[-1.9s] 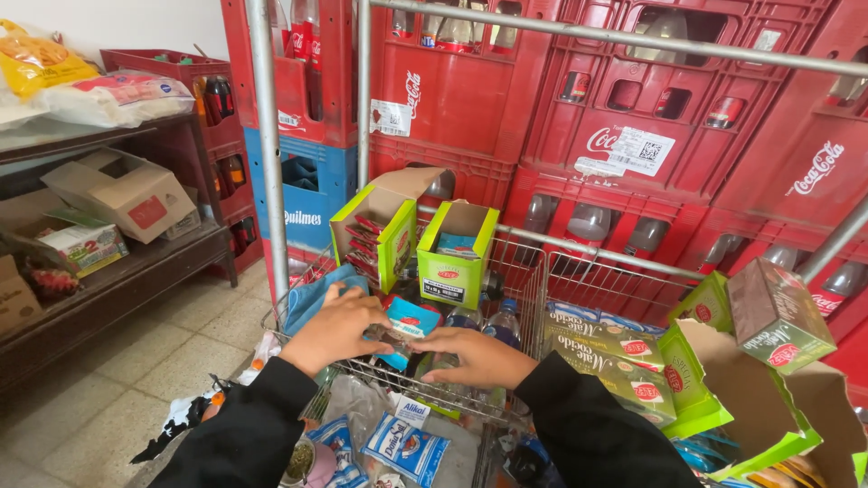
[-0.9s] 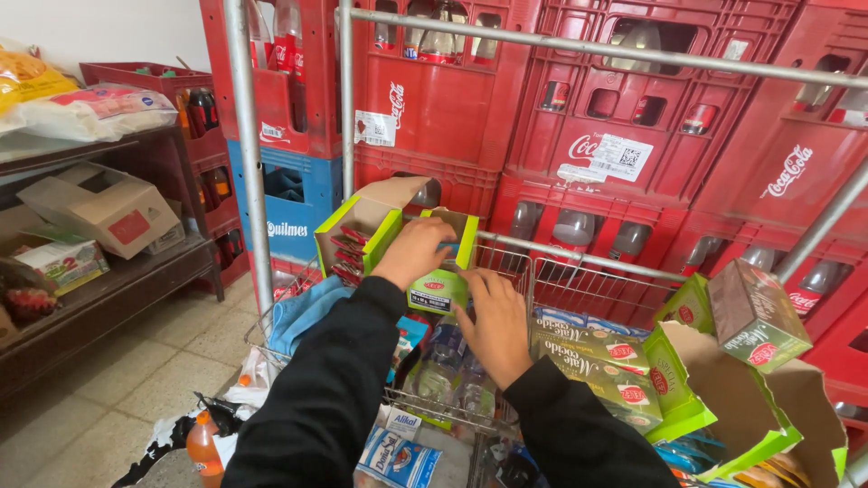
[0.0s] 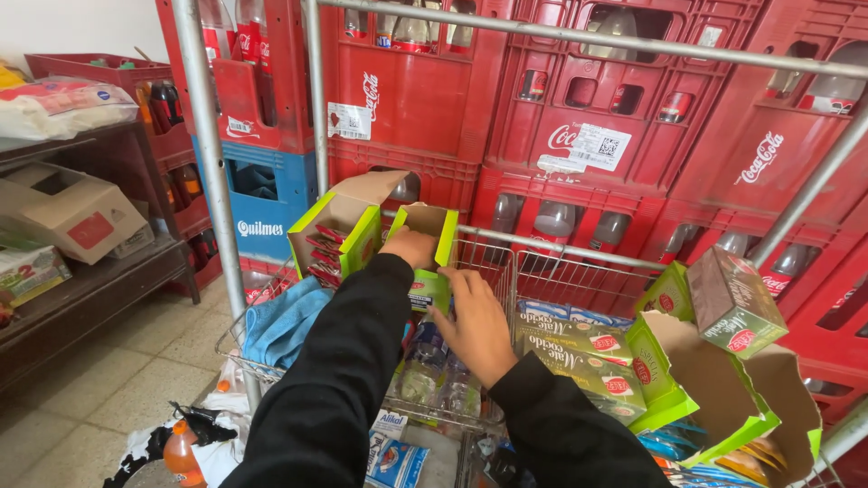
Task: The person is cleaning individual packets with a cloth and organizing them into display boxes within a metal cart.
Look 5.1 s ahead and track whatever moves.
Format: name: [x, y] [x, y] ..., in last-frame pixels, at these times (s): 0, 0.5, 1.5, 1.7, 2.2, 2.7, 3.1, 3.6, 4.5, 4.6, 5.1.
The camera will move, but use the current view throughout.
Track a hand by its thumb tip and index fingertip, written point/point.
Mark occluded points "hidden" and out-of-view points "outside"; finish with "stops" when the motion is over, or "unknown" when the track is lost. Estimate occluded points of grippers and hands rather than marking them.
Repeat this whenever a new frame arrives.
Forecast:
small green display box: [429, 255] [429, 265] [414, 252] [414, 252] [414, 252] [414, 252] [414, 252] [414, 252] [414, 252] [414, 252] [382, 256]
blue baking powder packet: [430, 226] [435, 213] [425, 234] [413, 293] [388, 340] [392, 310] [384, 307] [362, 344] [341, 349] stops
left hand: [439, 265]/[428, 262] [442, 222]/[429, 210] [411, 204]/[398, 207] [410, 260]/[397, 257] [395, 297]/[409, 276] [359, 262]/[339, 251] [353, 292]/[364, 309] [346, 321]/[327, 340] [399, 274]/[395, 252] [400, 276]/[394, 255] [398, 285]/[402, 279]
right hand: [433, 310]/[441, 272] [434, 308]/[443, 269] [426, 296]/[447, 263] [416, 313]/[433, 261] [401, 335]/[406, 310] [414, 312]/[418, 290] [412, 312]/[418, 288] [429, 301]/[430, 288] [428, 296]/[432, 291] [428, 294]/[429, 290] [432, 264]/[430, 256]

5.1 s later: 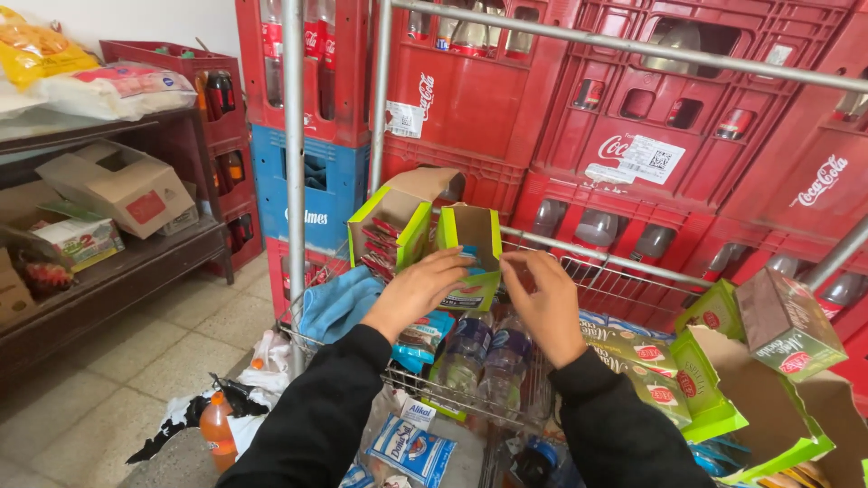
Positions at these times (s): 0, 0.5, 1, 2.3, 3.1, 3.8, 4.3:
small green display box: [469, 255] [495, 242] [496, 244] stops
blue baking powder packet: [468, 253] [485, 256] [476, 257] [488, 254] [446, 295] [446, 306] [428, 324]
left hand: [463, 284]/[467, 279] [471, 292]/[478, 292] [469, 287]/[476, 283] [449, 255]/[452, 277] [432, 245]/[427, 237] [410, 232]/[410, 231] [423, 242]/[423, 241]
right hand: [504, 266]/[503, 259] [491, 281]/[490, 272] [488, 269]/[493, 268] [494, 268]/[494, 251] [456, 300]/[463, 275] [465, 296]/[469, 297] [443, 325]/[457, 299]

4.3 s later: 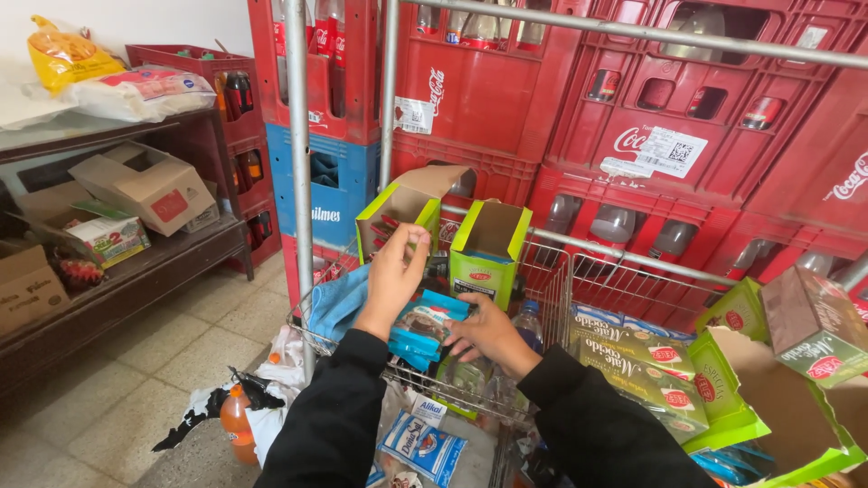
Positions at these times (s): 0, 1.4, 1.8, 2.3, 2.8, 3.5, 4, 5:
small green display box: [488, 252] [537, 257] [538, 261] [521, 269] [513, 270] [497, 254] [488, 254] [487, 245]
blue baking powder packet: [429, 323] [442, 339] stops
blue baking powder packet: hidden hidden [530, 265] [516, 272] [515, 280] [533, 251] [532, 240] [451, 282]
left hand: [425, 240]/[425, 238] [478, 290]/[485, 296] [478, 282]/[479, 283] [469, 285]/[473, 297] [467, 284]/[471, 297] [468, 276]/[476, 283] [464, 266]/[475, 236] [434, 235]/[436, 268]
right hand: [446, 323]/[462, 297] [520, 273]/[518, 271] [510, 296]/[521, 294] [521, 261]/[522, 274] [521, 270]/[521, 271] [545, 244]/[539, 244] [551, 238]/[543, 230] [474, 285]/[493, 263]

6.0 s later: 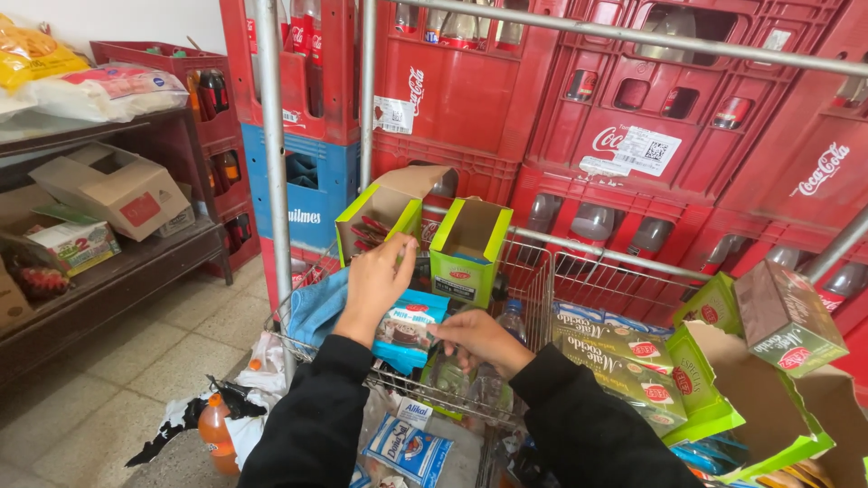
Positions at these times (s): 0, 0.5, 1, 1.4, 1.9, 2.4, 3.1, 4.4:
small green display box: [468, 249] [468, 249] [482, 248] [509, 256] [516, 267] [518, 265] [517, 266] [483, 255]
blue baking powder packet: [408, 327] [429, 335] stops
blue baking powder packet: hidden hidden [497, 254] [497, 254] [516, 266] [516, 266] [519, 263] [531, 244]
left hand: [413, 245]/[410, 250] [441, 269]/[445, 249] [446, 283]/[459, 274] [452, 296]/[470, 299] [456, 303]/[477, 308] [452, 301]/[475, 305] [454, 299]/[475, 302] [455, 271]/[457, 241]
right hand: [432, 328]/[435, 341] [470, 275]/[480, 274] [492, 278]/[507, 295] [488, 292]/[483, 286] [485, 305]/[498, 299] [494, 299]/[499, 306] [482, 298]/[485, 298] [549, 243]/[552, 250]

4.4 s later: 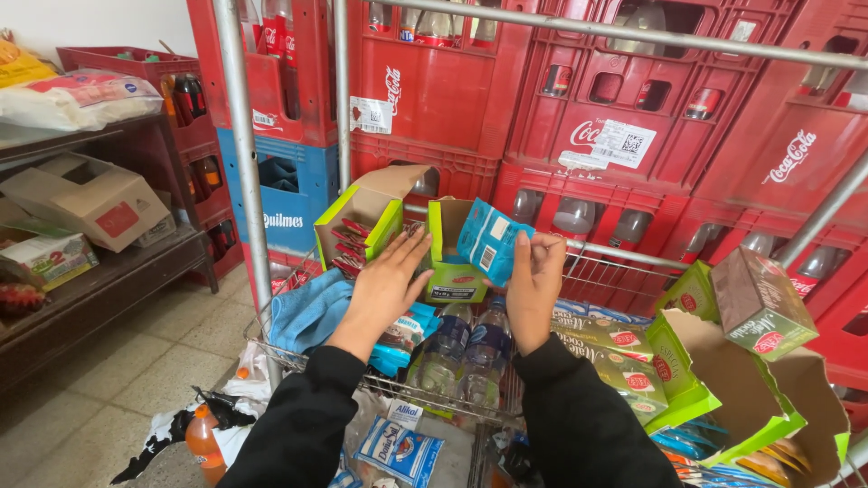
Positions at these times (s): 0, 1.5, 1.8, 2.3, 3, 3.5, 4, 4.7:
small green display box: [458, 253] [458, 243] [458, 243] [458, 243] [465, 243] [476, 249] [488, 262] [496, 262]
blue baking powder packet: [492, 241] [396, 305] [389, 313] [402, 320] stops
left hand: [432, 271]/[433, 240] [381, 291]/[370, 311] [381, 304]/[370, 290] [389, 267]/[396, 261] [443, 278]/[444, 267] [452, 297]/[449, 300] [449, 306]/[452, 318] [453, 300]/[457, 313]
right hand: [521, 239]/[526, 246] [431, 295]/[432, 287] [436, 289]/[438, 284] [480, 269]/[466, 251] [484, 270]/[472, 269] [481, 277]/[473, 263] [459, 303]/[478, 286] [476, 292]/[477, 299]

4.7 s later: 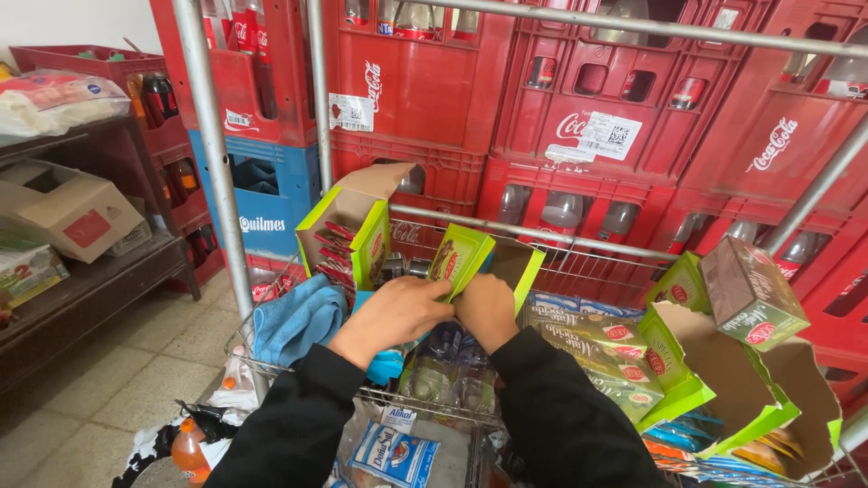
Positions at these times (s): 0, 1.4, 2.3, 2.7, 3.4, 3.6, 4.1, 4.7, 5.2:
small green display box: [484, 268] [480, 261] [462, 254] [464, 224] stops
blue cleaning cloth: [297, 320] [297, 320] [297, 320] [297, 320] [297, 320] [297, 320] [297, 320] [315, 323] [307, 300]
blue baking powder packet: hidden [475, 272] [473, 253] [469, 235] [412, 256] [406, 261] [442, 269] [453, 270] [457, 275]
left hand: [441, 306]/[446, 319] [433, 281]/[432, 280] [429, 274]/[430, 268] [422, 278]/[418, 224] [415, 267]/[402, 295] [408, 247]/[381, 289] [375, 239]/[407, 257] [328, 303]/[310, 293] [289, 281]/[278, 269]
right hand: [464, 295]/[466, 302] [473, 272]/[478, 273] [491, 256]/[484, 249] [476, 253]/[476, 238] [422, 292]/[424, 273] [443, 273]/[462, 239] [437, 274]/[446, 267] [442, 274]/[454, 266] [438, 279]/[453, 265]

